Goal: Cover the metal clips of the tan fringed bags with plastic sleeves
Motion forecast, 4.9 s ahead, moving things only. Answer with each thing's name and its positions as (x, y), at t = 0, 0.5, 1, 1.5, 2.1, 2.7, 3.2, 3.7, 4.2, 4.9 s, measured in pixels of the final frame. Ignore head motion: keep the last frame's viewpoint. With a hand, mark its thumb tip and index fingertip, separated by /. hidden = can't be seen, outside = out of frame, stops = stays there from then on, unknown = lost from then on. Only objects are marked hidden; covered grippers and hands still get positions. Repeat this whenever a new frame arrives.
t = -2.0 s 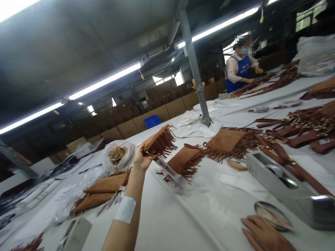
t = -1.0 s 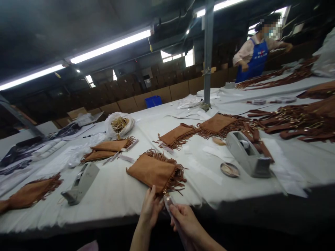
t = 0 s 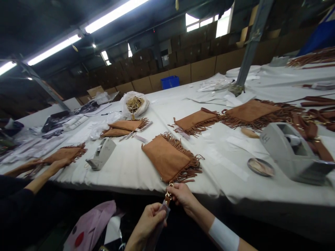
tan fringed bag: (169, 158) (168, 162) (167, 163) (167, 164) (168, 164) (164, 162) (174, 165) stops
strap in clear plastic sleeve: (160, 222) (163, 214) (159, 216) (154, 217) (159, 215) (152, 209) (156, 210) (153, 213) (152, 212) (149, 213)
left hand: (168, 210)/(167, 214) (168, 198)/(169, 206) (163, 196)/(165, 199) (159, 197)/(160, 200) (164, 200)/(165, 202) (159, 186)/(159, 189) (158, 189)/(162, 193) (157, 188)/(159, 191) (155, 191)/(157, 199) (151, 192)/(155, 198)
right hand: (166, 186)/(168, 192) (166, 185)/(169, 196) (167, 192)/(168, 200) (173, 191)/(175, 198) (170, 193)/(164, 194) (173, 163)/(175, 155) (184, 178)/(183, 177) (157, 189)/(161, 200) (158, 187)/(160, 200) (151, 188)/(157, 200)

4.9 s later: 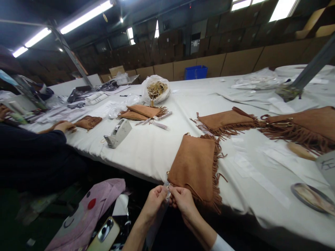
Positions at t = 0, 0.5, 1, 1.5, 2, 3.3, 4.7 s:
strap in clear plastic sleeve: (162, 207) (163, 203) (161, 201) (162, 198) (164, 195) (164, 202) hidden
left hand: (168, 187)/(169, 193) (164, 185)/(165, 192) (164, 184)/(163, 191) (165, 184)/(165, 193) (167, 185)/(169, 186) (154, 202)/(155, 194) unknown
right hand: (168, 183)/(172, 196) (172, 183)/(170, 191) (176, 190)/(173, 194) (168, 186)/(168, 194) (168, 182)/(169, 193) (171, 180)/(173, 190) outside

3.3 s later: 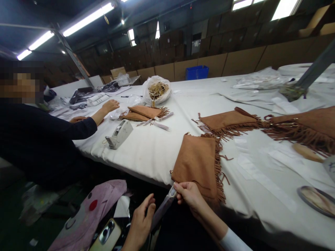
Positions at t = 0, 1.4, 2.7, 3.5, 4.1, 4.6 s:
strap in clear plastic sleeve: (165, 205) hidden (180, 199) (173, 204) (173, 202) (174, 207)
right hand: (172, 183)/(175, 193) outside outside (177, 191)/(183, 206) (177, 192)/(183, 205) (183, 197)/(185, 195)

